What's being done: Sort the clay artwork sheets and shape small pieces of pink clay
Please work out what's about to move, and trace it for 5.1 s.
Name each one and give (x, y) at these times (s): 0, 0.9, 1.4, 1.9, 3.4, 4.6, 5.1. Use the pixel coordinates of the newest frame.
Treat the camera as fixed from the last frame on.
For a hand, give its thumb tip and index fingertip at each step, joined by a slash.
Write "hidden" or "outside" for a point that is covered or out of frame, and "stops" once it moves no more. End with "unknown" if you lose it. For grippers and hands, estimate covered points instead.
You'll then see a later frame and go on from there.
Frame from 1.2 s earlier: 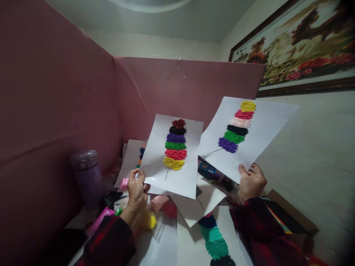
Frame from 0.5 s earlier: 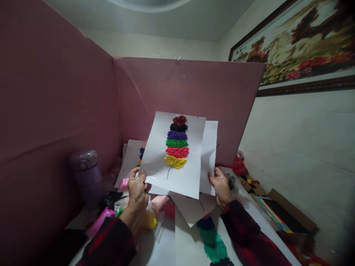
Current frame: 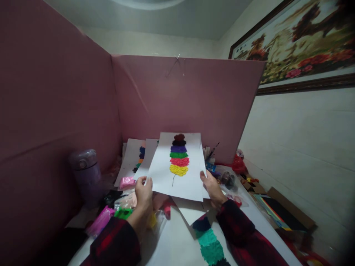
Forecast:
sheet with brown-to-yellow clay feather: (178, 163) (178, 161) (166, 145) (109, 114) (98, 108) (94, 106) (92, 108)
sheet with orange-to-grey clay feather: (191, 208) (191, 208) (191, 208) (184, 190) (205, 162) (194, 174) (194, 167)
left hand: (153, 176)/(149, 178) (159, 172)/(160, 174) (153, 164)/(149, 161) (118, 149)/(111, 145) (110, 148)/(100, 141) (110, 146)/(100, 140) (108, 146)/(97, 140)
right hand: (198, 173)/(197, 169) (201, 175)/(201, 164) (206, 169)/(203, 164) (203, 183)/(203, 180) (224, 169)/(225, 168) (212, 168)/(211, 166) (212, 167)/(211, 165)

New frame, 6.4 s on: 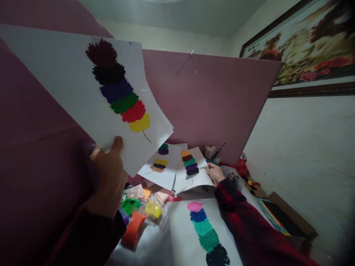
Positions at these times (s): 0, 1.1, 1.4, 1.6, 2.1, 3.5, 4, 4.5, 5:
sheet with brown-to-yellow clay feather: (110, 98) (111, 98) (111, 98) (111, 98) (112, 97) (134, 117) (146, 137) (160, 158) hidden
sheet with orange-to-grey clay feather: (191, 168) (183, 167) (182, 169) (180, 161) (180, 161) (180, 161) hidden hidden hidden
sheet with green-to-tan clay feather: (161, 164) (161, 164) (161, 164) (155, 170) (159, 167) (198, 155) (201, 152) (193, 151) (176, 170)
sheet with pink, teal and purple clay feather: (203, 232) (196, 233) (193, 233) (191, 235) (180, 239) (188, 239) stops
left hand: (123, 137)/(114, 131) (123, 137)/(114, 133) (122, 137)/(113, 132) (124, 137)/(114, 131) (124, 137)/(115, 132) (131, 143)/(127, 141) (141, 150)/(136, 146) (161, 165)/(158, 164) (163, 171)/(159, 169)
right hand: (202, 168)/(204, 166) (190, 160)/(189, 160) (188, 161)/(188, 160) (178, 170)/(177, 170) (167, 174)/(167, 177) (212, 162)/(212, 160) (219, 162)/(219, 159) (210, 160)/(208, 156) (198, 173)/(199, 167)

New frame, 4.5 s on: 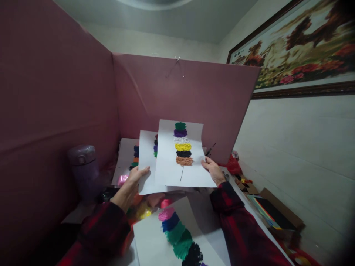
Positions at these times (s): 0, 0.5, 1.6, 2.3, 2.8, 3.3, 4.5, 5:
sheet with green-to-tan clay feather: (183, 153) (167, 172) (164, 173) stops
sheet with peach, navy and black clay feather: (130, 157) (130, 157) (130, 157) (130, 157) (132, 156) (131, 155) (134, 153) (136, 152)
stack of white artwork sheets: hidden (117, 162) (117, 162) (117, 162) (119, 158) (117, 160) (122, 147) (124, 145)
left hand: (152, 168)/(149, 167) (155, 174)/(151, 172) (151, 190)/(153, 184) (124, 171)/(120, 170) (130, 172)/(132, 172) (139, 173)/(140, 174) (134, 172)/(135, 158) (140, 172)/(137, 161)
right hand: (200, 160)/(198, 157) (190, 174)/(190, 168) (191, 186)/(189, 180) (192, 189)/(193, 192) (192, 192)/(192, 193) (191, 192)/(193, 194) stops

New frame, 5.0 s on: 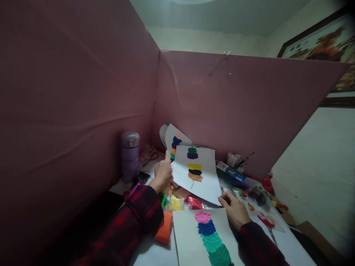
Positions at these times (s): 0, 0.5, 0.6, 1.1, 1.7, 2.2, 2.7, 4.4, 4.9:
sheet with green-to-tan clay feather: (195, 171) (195, 171) (195, 171) (195, 171) (195, 171) (195, 171) (195, 171) hidden (195, 161)
stack of white artwork sheets: (164, 137) (163, 146) (162, 146) (159, 142) (164, 142) (165, 141) (161, 141) (156, 150) (156, 150)
left hand: (170, 165)/(168, 154) (166, 156)/(165, 156) (165, 156)/(165, 156) (164, 160)/(165, 156) (174, 159)/(173, 157) (172, 159)/(173, 164) (165, 155)/(162, 157) unknown
right hand: (219, 197)/(222, 202) (219, 197)/(221, 202) (219, 198)/(221, 202) (219, 198)/(222, 202) (219, 197)/(222, 203) (219, 197)/(222, 202) (219, 198)/(222, 202) (218, 199)/(217, 200) (217, 196)/(215, 197)

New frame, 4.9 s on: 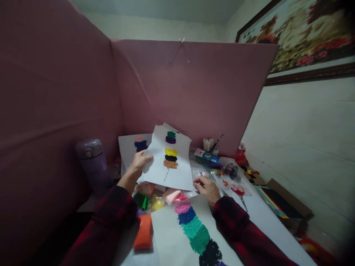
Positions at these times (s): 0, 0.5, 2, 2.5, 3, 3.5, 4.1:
sheet with green-to-tan clay feather: (169, 156) (152, 155) (156, 171) (156, 165) stops
left hand: (154, 157)/(152, 153) (134, 159)/(133, 157) (154, 182)/(153, 184) (155, 180)/(154, 184) (126, 170)/(128, 168) (137, 165)/(133, 167) (131, 164)/(127, 163)
right hand: (196, 183)/(194, 184) (197, 181)/(196, 184) (207, 195)/(204, 197) (205, 197)/(203, 200) (204, 198)/(201, 201) stops

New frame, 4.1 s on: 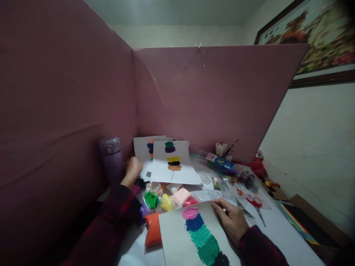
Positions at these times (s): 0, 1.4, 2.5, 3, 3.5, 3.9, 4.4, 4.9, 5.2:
sheet with peach, navy and black clay feather: (146, 150) (146, 151) (166, 144) (179, 139) (181, 146) (179, 165) stops

